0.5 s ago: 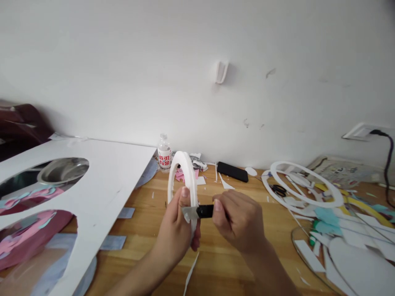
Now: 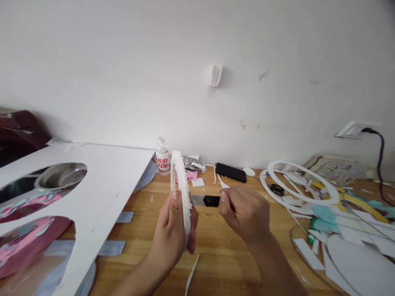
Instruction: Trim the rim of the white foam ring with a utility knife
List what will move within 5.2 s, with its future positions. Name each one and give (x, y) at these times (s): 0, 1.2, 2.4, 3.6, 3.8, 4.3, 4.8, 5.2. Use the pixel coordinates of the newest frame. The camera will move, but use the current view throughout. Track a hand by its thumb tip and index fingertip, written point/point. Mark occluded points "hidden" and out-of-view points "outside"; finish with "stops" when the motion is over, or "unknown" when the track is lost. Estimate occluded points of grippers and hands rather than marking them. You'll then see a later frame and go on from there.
white foam ring: (181, 200) (177, 199) (175, 274) hidden hidden hidden hidden hidden
white foam ring: (180, 200) (176, 199) (175, 244) outside stops
yellow and black utility knife: (219, 201) (231, 204) (238, 261) hidden hidden hidden hidden hidden
left hand: (180, 189)/(193, 210) (178, 189)/(190, 211) (210, 288)/outside unknown
right hand: (225, 195)/(222, 203) (234, 197)/(227, 203) (214, 251)/(214, 245) unknown

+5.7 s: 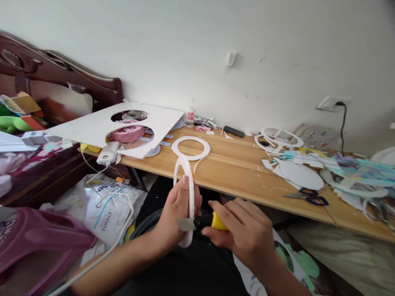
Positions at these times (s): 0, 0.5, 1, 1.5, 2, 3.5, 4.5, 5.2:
yellow and black utility knife: (212, 220) (215, 217) (220, 210) (214, 214) (217, 213) (226, 206) (223, 203) (228, 204)
left hand: (191, 175)/(195, 199) (188, 176)/(193, 199) (191, 177)/(194, 199) (193, 178)/(197, 198) (193, 182)/(196, 203) (193, 184)/(197, 202) (193, 184)/(197, 203) (194, 188)/(197, 207)
right hand: (205, 230)/(212, 205) (208, 224)/(214, 201) (209, 220)/(215, 197) (209, 219)/(215, 197) (210, 221)/(218, 198) (215, 213)/(222, 194) (213, 211)/(220, 190) (217, 212)/(224, 192)

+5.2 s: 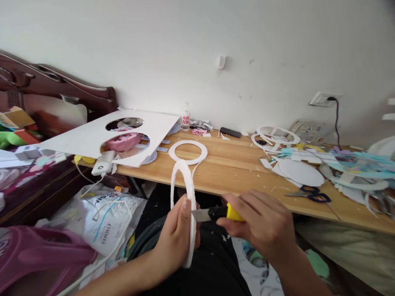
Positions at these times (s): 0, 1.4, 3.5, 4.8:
white foam ring: (184, 212) (187, 212) (190, 215) (189, 220)
yellow and black utility knife: (226, 213) (227, 220) (222, 227) (218, 227)
left hand: (189, 198)/(195, 218) (190, 203)/(196, 223) (191, 214)/(200, 226) (192, 201)/(200, 228)
right hand: (215, 223)/(222, 200) (216, 232)/(222, 205) (219, 235)/(223, 207) (210, 240)/(216, 211)

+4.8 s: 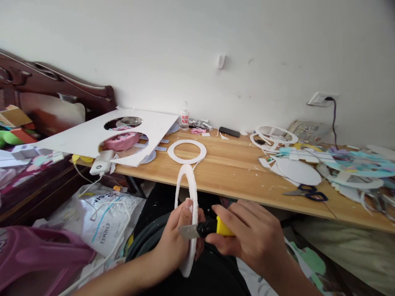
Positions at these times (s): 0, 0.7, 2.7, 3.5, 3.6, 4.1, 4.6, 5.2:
white foam ring: (187, 219) (185, 217) (182, 217) (182, 219) (183, 218) (183, 217) (174, 226) (171, 244)
yellow and black utility knife: (216, 226) (213, 224) (215, 210) (220, 209) (216, 211) (213, 213) (214, 216) (204, 243)
left hand: (190, 200)/(198, 227) (184, 201)/(191, 223) (187, 208)/(191, 226) (187, 209)/(191, 231) (186, 210)/(190, 233) (184, 213)/(190, 235) (176, 220)/(188, 236) (172, 242)/(184, 253)
right hand: (208, 238)/(214, 210) (207, 233)/(214, 207) (209, 220)/(216, 199) (210, 215)/(217, 197) (208, 217)/(215, 198) (208, 221)/(214, 199) (205, 227)/(213, 203) (200, 253)/(209, 218)

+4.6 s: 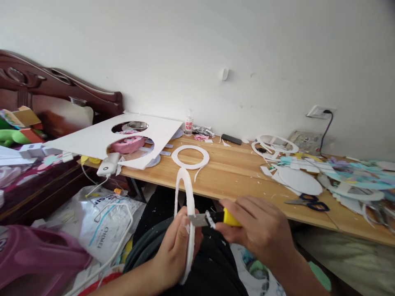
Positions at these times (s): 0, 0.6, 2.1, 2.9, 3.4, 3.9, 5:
white foam ring: (185, 224) (183, 240) (181, 284) (184, 281) (187, 282) (187, 265) (185, 265)
yellow and black utility knife: (223, 217) (215, 241) (231, 288) (247, 270) (241, 286) (231, 268) (227, 271)
left hand: (188, 218)/(198, 234) (185, 237)/(195, 250) (178, 287)/outside (179, 284)/outside (184, 292)/outside (184, 277)/(195, 290) (181, 278)/(191, 291)
right hand: (215, 226)/(221, 205) (211, 249)/(218, 218) outside/(232, 256) (233, 289)/(241, 248) outside/(239, 256) (224, 290)/(233, 245) (220, 295)/(229, 243)

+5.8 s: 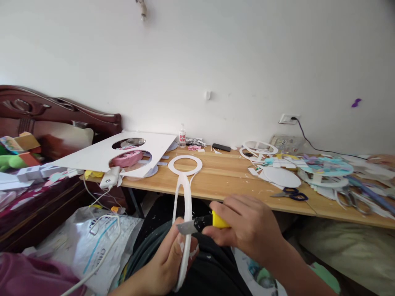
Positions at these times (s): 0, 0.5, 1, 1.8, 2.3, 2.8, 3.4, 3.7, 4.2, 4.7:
yellow and black utility knife: (212, 220) (221, 211) (213, 224) (215, 226) (224, 207) (216, 221) (214, 238) (220, 222) (220, 215) (220, 209)
left hand: (181, 235)/(189, 251) (181, 236)/(191, 250) (181, 241)/(192, 254) (185, 251)/(194, 258) (184, 249)/(193, 257) (183, 244)/(194, 253) (186, 253)/(193, 260) (183, 247)/(192, 256) (183, 247)/(193, 255) (186, 250)/(196, 256)
right hand: (205, 229)/(214, 209) (212, 218)/(218, 203) (207, 231)/(214, 206) (211, 230)/(215, 207) (215, 218)/(220, 201) (209, 231)/(215, 208) (213, 249)/(215, 217) (211, 232)/(217, 210) (211, 228)/(219, 209) (211, 218)/(218, 202)

